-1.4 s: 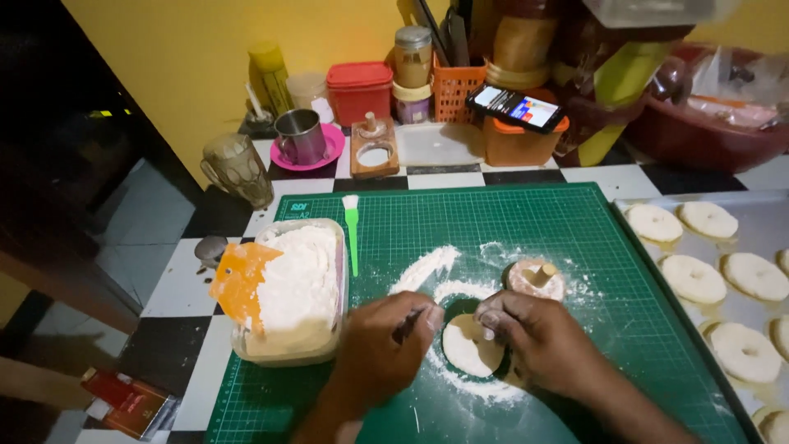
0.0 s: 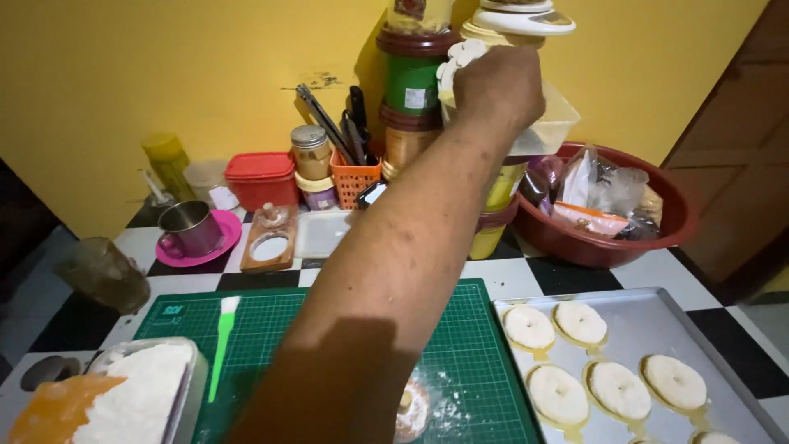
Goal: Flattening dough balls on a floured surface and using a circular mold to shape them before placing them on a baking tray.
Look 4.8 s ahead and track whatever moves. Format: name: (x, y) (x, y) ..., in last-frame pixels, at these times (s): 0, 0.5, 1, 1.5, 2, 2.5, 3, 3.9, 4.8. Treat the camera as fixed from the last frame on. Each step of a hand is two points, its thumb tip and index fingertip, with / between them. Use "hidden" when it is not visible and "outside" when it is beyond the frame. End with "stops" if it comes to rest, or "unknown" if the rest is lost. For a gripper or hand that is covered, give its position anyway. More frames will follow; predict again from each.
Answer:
round gold cardboard base: hidden hidden (451, 87) outside (312, 431) (312, 442) outside outside (363, 432)
flattened dough disc: outside outside outside outside outside outside outside (318, 442) (366, 428)
left hand: (519, 95)/(523, 91) (513, 75)/(513, 69) (407, 76)/(392, 85) (206, 443)/outside outside outside/(293, 414) outside/(305, 429) outside/(292, 428) (340, 437)/(339, 418)

